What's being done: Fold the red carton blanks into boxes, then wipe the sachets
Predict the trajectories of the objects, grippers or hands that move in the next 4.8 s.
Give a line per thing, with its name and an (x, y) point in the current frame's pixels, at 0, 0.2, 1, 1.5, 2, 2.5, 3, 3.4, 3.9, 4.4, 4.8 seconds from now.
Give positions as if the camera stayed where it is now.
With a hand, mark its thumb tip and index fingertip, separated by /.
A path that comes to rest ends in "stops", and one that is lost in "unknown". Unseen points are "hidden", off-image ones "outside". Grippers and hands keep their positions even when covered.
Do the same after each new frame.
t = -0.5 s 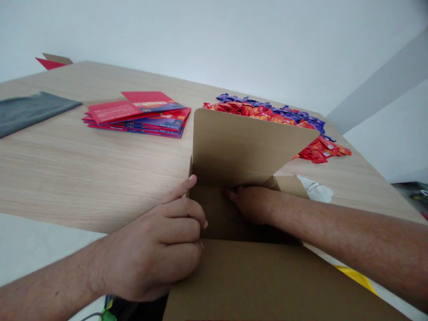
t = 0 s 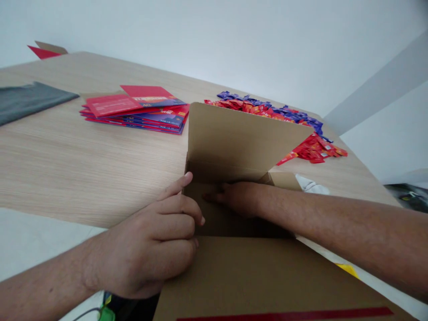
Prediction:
left hand: (185, 248)/(190, 263) (185, 247)/(187, 264) (183, 245)/(193, 259) (180, 244)/(185, 261) (177, 244)/(183, 262) (175, 246)/(184, 260) (176, 245)/(185, 259) (176, 245)/(181, 261) (176, 243)/(184, 259) stops
right hand: (233, 211)/(206, 198) (225, 209)/(203, 200) (218, 205)/(204, 205) (219, 205)/(202, 204) (228, 209)/(205, 210) (229, 212)/(204, 214) (230, 215)/(207, 214) (229, 218)/(203, 209) (229, 219)/(203, 212) stops

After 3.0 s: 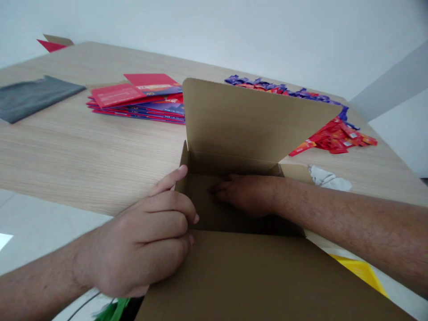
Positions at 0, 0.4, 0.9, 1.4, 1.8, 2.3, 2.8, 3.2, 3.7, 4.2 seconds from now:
right hand: (237, 209)/(213, 206) (236, 211)/(209, 202) (236, 212)/(209, 204) (235, 214)/(209, 204) (234, 215)/(208, 203) (233, 216)/(207, 202) (234, 217)/(209, 202) (233, 215)/(209, 200) (235, 217)/(210, 196) (234, 220)/(211, 201)

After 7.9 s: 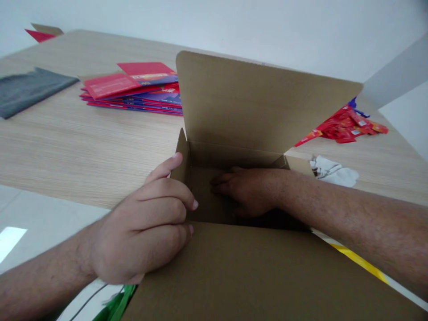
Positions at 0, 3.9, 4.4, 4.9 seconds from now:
red printed carton: (245, 198) (278, 41) (201, 27) (172, 12)
left hand: (179, 223)/(187, 241) (178, 136)/(184, 130) (180, 141)/(189, 136) (186, 145)/(192, 138)
right hand: (235, 214)/(210, 194) (279, 89)/(291, 103) (218, 45)/(221, 44) unknown

